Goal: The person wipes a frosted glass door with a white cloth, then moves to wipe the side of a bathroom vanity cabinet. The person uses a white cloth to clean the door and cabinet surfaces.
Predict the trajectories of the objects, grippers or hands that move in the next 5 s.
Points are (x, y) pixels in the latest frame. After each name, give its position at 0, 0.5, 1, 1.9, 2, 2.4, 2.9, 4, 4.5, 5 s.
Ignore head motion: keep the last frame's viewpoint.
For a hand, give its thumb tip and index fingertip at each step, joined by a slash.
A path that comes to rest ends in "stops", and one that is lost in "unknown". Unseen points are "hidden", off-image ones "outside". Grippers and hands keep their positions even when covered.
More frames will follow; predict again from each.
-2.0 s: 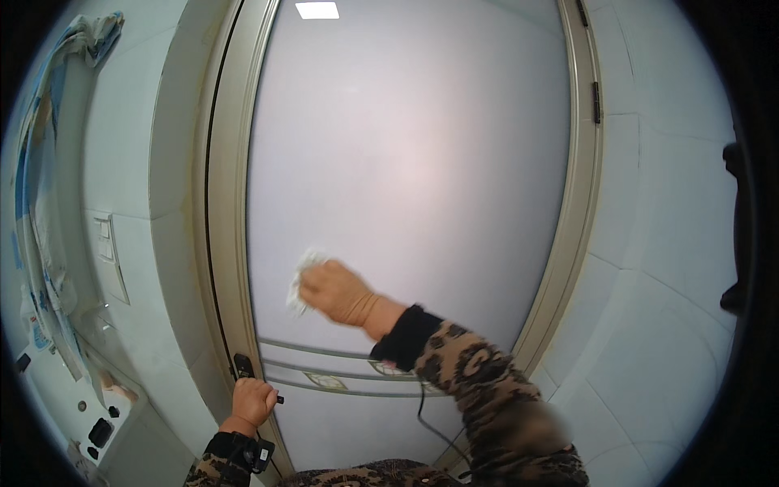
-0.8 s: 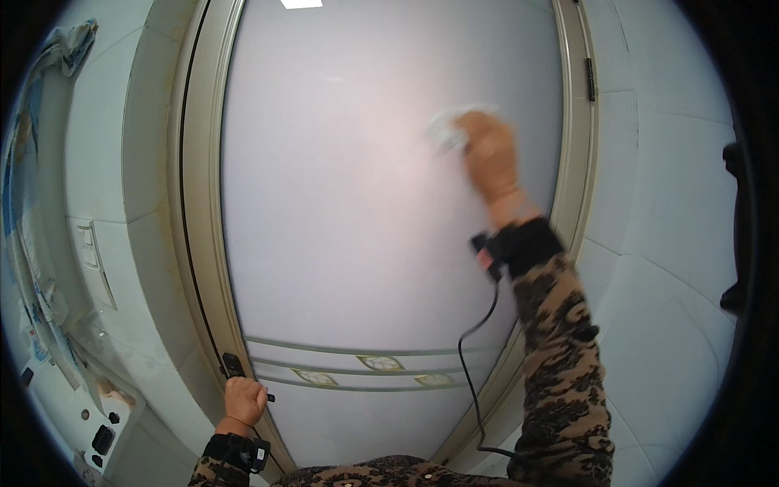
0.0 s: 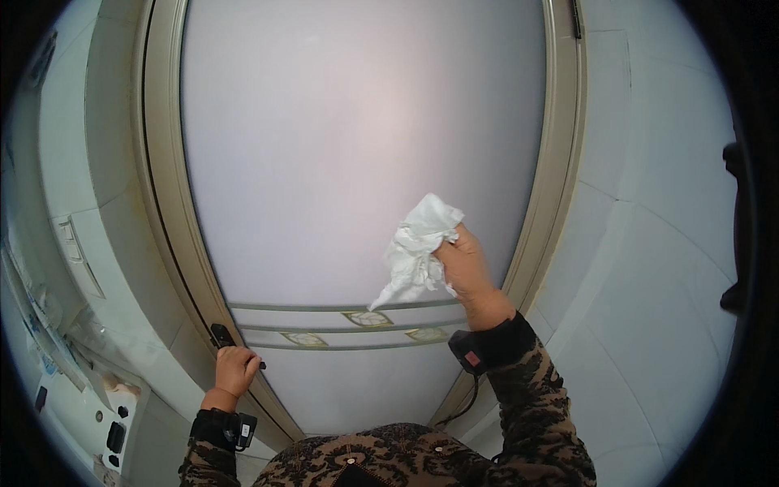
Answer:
white crumpled cloth: (420, 247) (355, 318) (423, 332) (333, 241) (325, 121) (361, 100) (449, 178) (456, 26) (508, 85) (483, 244)
left hand: (259, 362)/(254, 360) (345, 340)/(353, 303) (388, 343)/(399, 332) (337, 247)/(311, 218) (321, 134)/(318, 96) (360, 114)/(370, 78) (422, 175)/(459, 167) (428, 25)/(456, 6) (493, 73)/(512, 54) (459, 249)/(488, 233)
right hand: (423, 241)/(417, 226) (358, 308)/(348, 287) (428, 301)/(433, 291) (547, 245)/(553, 234) (570, 210)/(574, 199) (612, 190)/(617, 173) (600, 171)/(597, 156) (594, 169)/(591, 155) (592, 160)/(589, 146) (590, 159)/(587, 143)

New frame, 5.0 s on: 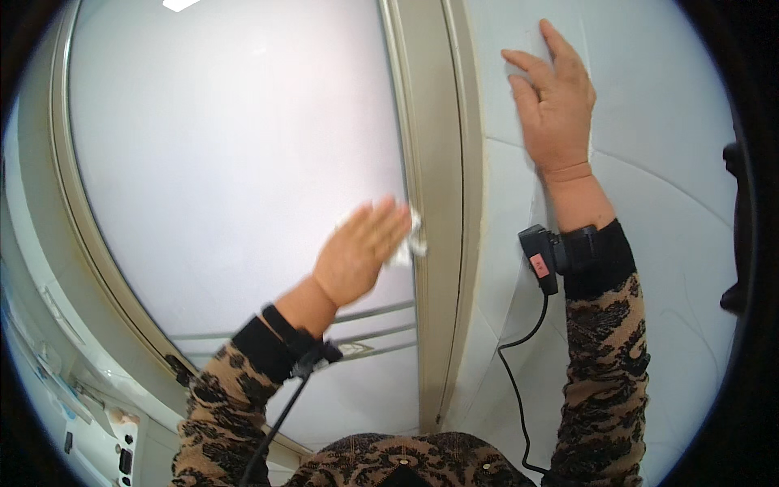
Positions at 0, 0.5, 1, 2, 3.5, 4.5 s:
white crumpled cloth: (405, 236) (296, 77) outside (446, 307) (380, 238) (372, 256)
left hand: (375, 250)/(408, 220) (283, 86)/(289, 65) outside (431, 326)/(456, 305) (363, 245)/(382, 228) (358, 263)/(374, 246)
right hand: (523, 77)/(512, 55) (513, 77)/(501, 57) (498, 74)/(489, 55) (497, 66)/(487, 46) (411, 420)/(411, 413) (336, 465)/(331, 458)

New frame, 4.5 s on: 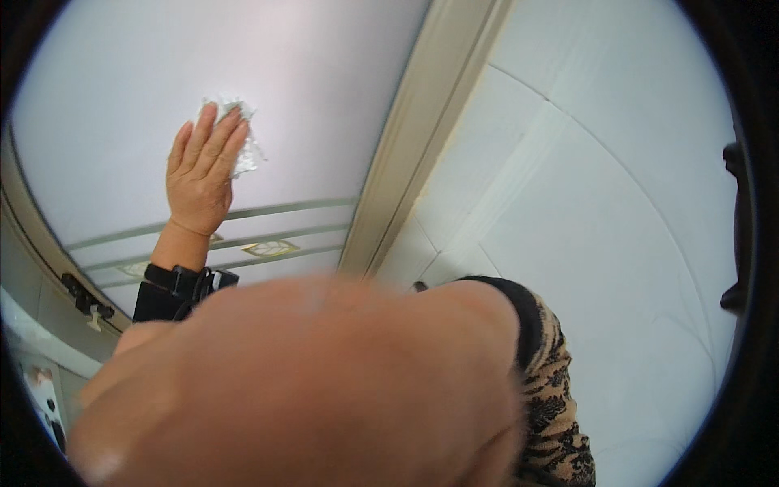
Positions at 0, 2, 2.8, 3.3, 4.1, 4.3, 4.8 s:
white crumpled cloth: (240, 138) (65, 90) (99, 213) (84, 102) (131, 203) (206, 18) (159, 249)
left hand: (220, 148)/(244, 122) (78, 110)/(58, 77) (114, 205)/(91, 198) (100, 108)/(83, 82) (147, 199)/(124, 188) (213, 39)/(202, 0) (174, 252)/(153, 236)

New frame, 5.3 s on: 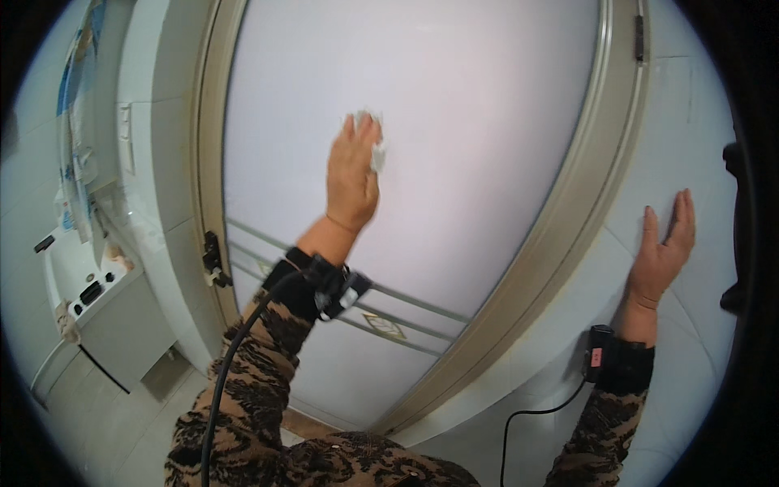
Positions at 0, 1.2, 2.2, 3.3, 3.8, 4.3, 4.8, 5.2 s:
white crumpled cloth: (374, 140) (299, 77) (318, 220) (353, 311) (447, 68) (385, 316) (451, 137) (463, 229)
left hand: (365, 156)/(377, 126) (306, 77)/(290, 55) (310, 222)/(322, 196) (342, 314)/(361, 307) (427, 70)/(460, 49) (371, 321)/(394, 316) (438, 138)/(469, 108) (445, 231)/(474, 223)

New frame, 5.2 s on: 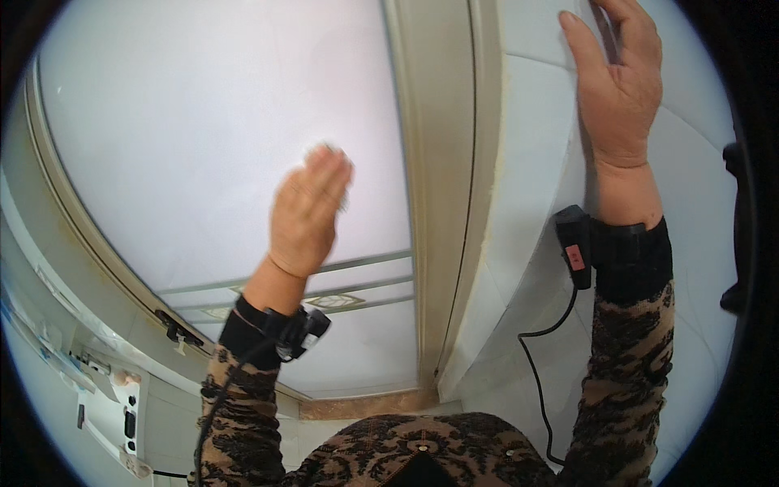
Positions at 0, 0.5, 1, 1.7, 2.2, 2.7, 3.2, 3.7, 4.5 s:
white crumpled cloth: (341, 180) (345, 268) (361, 52) (404, 240) (391, 249) (339, 83) (392, 282) (362, 80) (460, 250)
left hand: (325, 194)/(348, 166) (326, 278)/(345, 261) (335, 56)/(375, 21) (395, 262)/(411, 238) (386, 267)/(397, 249) (321, 113)/(342, 91) (386, 300)/(393, 289) (339, 109)/(356, 86) (448, 273)/(464, 258)
right hand: (578, 23)/outside (572, 23)/outside (571, 16)/outside (579, 14)/outside (580, 8)/outside (581, 3)/outside outside (568, 4)/outside (573, 16)/(585, 0)

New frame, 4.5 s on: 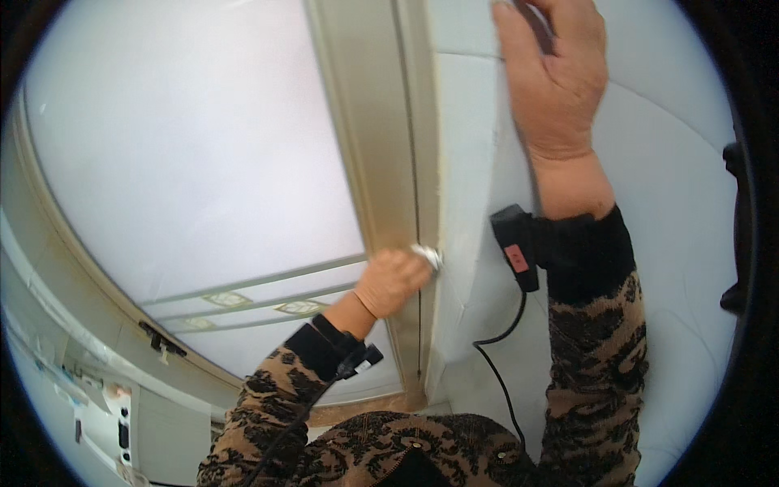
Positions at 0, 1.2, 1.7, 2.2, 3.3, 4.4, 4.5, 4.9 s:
white crumpled cloth: (426, 258) (436, 306) (327, 134) (351, 234) (454, 217) (447, 310) (446, 315) (441, 370)
left hand: (415, 282)/(430, 267) (424, 330)/(433, 321) (319, 170)/(331, 159) (335, 230)/(354, 223) (428, 226)/(450, 222) unknown

